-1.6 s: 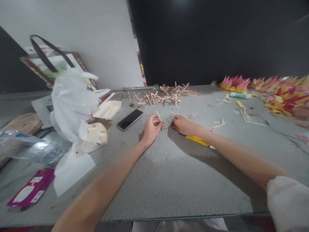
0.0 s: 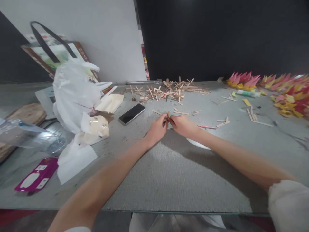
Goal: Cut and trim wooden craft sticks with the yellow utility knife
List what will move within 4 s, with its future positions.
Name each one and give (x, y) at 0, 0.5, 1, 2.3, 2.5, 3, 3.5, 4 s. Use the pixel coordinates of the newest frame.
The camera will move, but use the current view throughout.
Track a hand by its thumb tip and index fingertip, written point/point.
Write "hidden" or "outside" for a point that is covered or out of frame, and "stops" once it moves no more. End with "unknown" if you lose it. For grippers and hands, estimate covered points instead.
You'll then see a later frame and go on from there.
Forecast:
wooden craft stick: (167, 117) (167, 117) (166, 115) (159, 114) (157, 114) (157, 115) (160, 119) (164, 120)
thin short wooden stick: (169, 119) (169, 119) (168, 117) (159, 115) (158, 115) (158, 116) hidden hidden
pale flat wooden craft stick: (178, 112) (178, 112) (178, 112) (169, 107) (166, 109) (165, 111) (161, 114) (165, 112)
left hand: (167, 122)/(170, 118) (167, 121)/(169, 116) (165, 120)/(167, 114) (164, 114)/(160, 115) (162, 114)/(159, 113) (161, 115)/(158, 112) (163, 115)/(160, 111) (165, 119)/(167, 117)
right hand: (171, 121)/(171, 124) (172, 122)/(173, 126) (170, 119)/(172, 127) (173, 110)/(173, 110) (170, 113)/(171, 114) (167, 115)/(170, 118) (166, 116)/(167, 118) (170, 113)/(171, 115)

